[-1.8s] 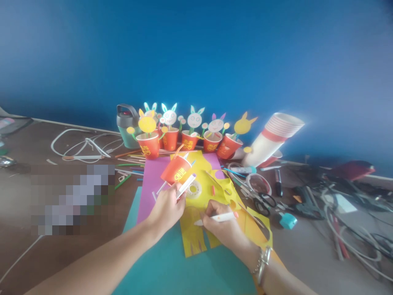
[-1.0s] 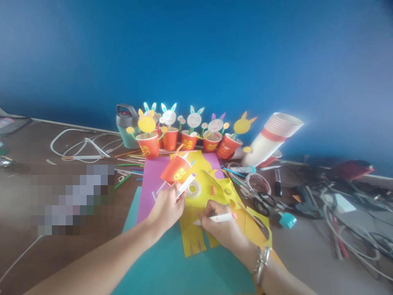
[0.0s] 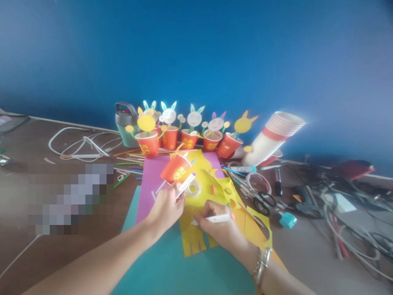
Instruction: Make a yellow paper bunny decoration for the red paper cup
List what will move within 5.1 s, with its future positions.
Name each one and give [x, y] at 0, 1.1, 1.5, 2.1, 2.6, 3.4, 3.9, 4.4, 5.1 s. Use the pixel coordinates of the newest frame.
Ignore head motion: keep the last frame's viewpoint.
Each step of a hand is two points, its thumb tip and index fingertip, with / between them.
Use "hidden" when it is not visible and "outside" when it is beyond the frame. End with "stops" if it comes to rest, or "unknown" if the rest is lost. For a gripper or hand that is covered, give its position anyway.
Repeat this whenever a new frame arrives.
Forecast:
right hand: [196, 215]/[206, 222] [204, 211]/[214, 219] [199, 214]/[211, 222] [201, 214]/[211, 221] [202, 214]/[211, 221] [204, 213]/[212, 219] [197, 215]/[210, 222] [199, 217]/[209, 224] [200, 214]/[211, 221]

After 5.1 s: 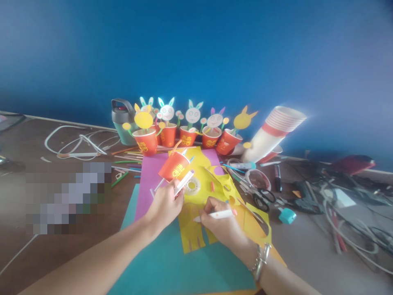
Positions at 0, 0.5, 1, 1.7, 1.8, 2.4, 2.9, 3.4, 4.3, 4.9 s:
white marker with orange end: [217, 216] [217, 216] [217, 216] [217, 215] [218, 214] [216, 215] [216, 214] [216, 215] [231, 202] [234, 204]
left hand: [182, 190]/[184, 191] [182, 190]/[184, 191] [182, 190]/[183, 191] [182, 191]/[183, 192] [182, 191]/[183, 192] [182, 191]/[183, 192] [181, 191]/[183, 191] [182, 191]/[184, 192] [184, 192]/[187, 192] [191, 187]/[193, 186]
right hand: [199, 211]/[210, 218] [199, 211]/[209, 218] [199, 213]/[210, 219] [198, 213]/[210, 219] [198, 212]/[210, 218] [198, 212]/[209, 217] [197, 210]/[208, 217] [196, 209]/[208, 218] [217, 192]/[224, 205] [221, 191]/[227, 205]

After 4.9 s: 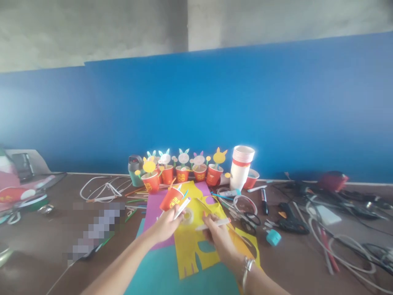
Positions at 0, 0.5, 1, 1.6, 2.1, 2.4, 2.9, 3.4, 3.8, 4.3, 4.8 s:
bunch of white markers: [181, 208] [181, 215] [183, 217] [183, 218] [186, 219] stops
left hand: [182, 215]/[185, 214] [183, 219]/[184, 219] [186, 221]/[183, 224] [186, 222]/[187, 226] [186, 226]/[189, 227] [186, 225]/[190, 223] [186, 225]/[188, 227] [186, 225]/[188, 227] [186, 226]/[189, 223] [186, 225]/[189, 223] [186, 225]/[188, 226]
right hand: [203, 215]/[210, 227] [197, 221]/[204, 228] [198, 220]/[204, 227] [208, 212]/[212, 224] [205, 220]/[212, 226] [205, 222]/[211, 228] stops

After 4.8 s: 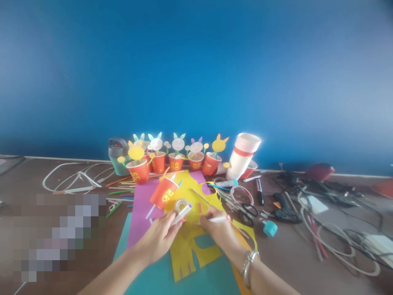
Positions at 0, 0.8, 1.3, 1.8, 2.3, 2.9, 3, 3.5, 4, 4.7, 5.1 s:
white marker with orange end: [215, 220] [214, 222] [217, 220] [215, 221] [215, 221] [215, 220] [214, 220] [214, 220] [213, 220] [225, 218] [225, 217]
right hand: [203, 218]/[208, 223] [203, 221]/[208, 225] [204, 218]/[209, 222] [203, 220]/[208, 224] [202, 219]/[209, 223] [202, 218]/[208, 223] [202, 218]/[208, 223] [202, 218]/[208, 223] [201, 218]/[208, 223] [212, 214]/[217, 220] [213, 216]/[219, 220]

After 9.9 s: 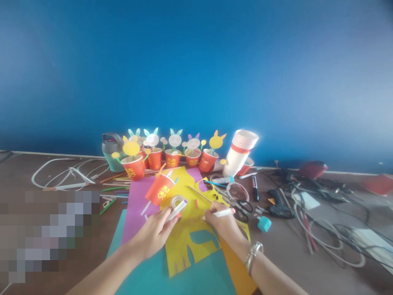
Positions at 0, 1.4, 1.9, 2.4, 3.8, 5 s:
white marker with orange end: [220, 214] [221, 213] [221, 213] [223, 212] [210, 217] [215, 213]
right hand: [207, 213]/[214, 217] [209, 214]/[215, 216] [209, 214]/[216, 217] [209, 210]/[216, 216] [197, 217]/[203, 221] [202, 211]/[208, 216]

